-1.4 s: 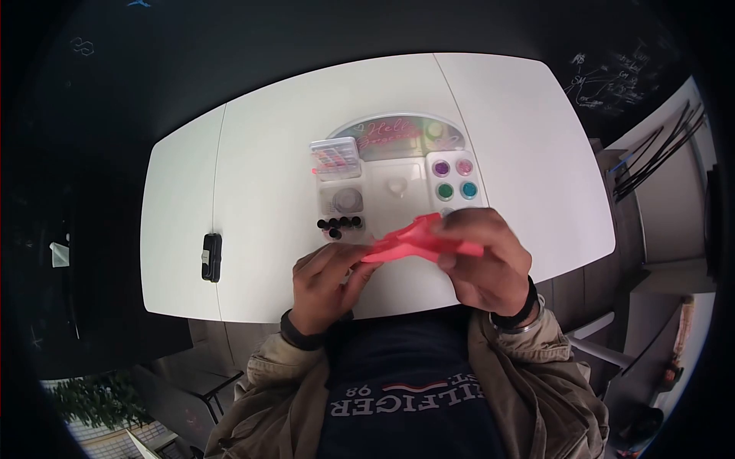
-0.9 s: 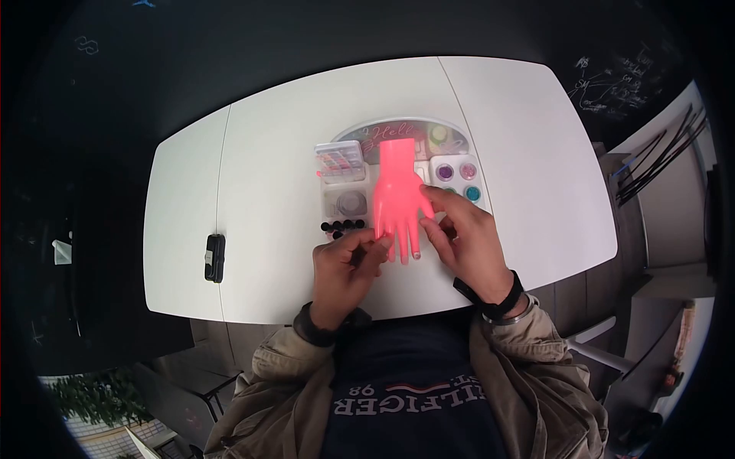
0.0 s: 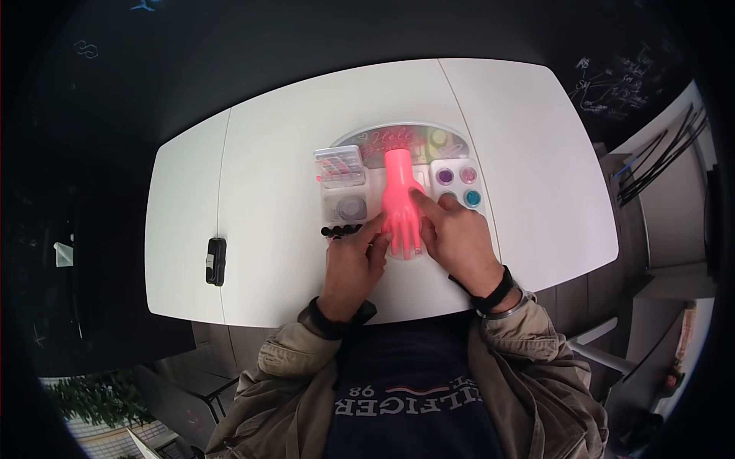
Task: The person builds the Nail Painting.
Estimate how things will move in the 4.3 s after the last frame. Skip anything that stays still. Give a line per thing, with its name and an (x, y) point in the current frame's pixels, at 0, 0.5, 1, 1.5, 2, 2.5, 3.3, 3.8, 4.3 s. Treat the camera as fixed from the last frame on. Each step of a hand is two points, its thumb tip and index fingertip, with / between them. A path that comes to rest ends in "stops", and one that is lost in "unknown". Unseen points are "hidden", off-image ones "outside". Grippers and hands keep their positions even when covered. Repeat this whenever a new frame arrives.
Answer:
left hand: (389, 237)/(385, 217) (385, 239)/(383, 213) (390, 241)/(387, 212) (389, 251)/(386, 213) (324, 265)/(319, 259) (241, 264)/(252, 279) (249, 257)/(258, 273) stops
right hand: (426, 221)/(418, 191) (428, 220)/(416, 193) (431, 213)/(418, 186) (432, 217)/(420, 187) (494, 233)/(489, 214) (573, 226)/(566, 226) (550, 221)/(546, 220) stops

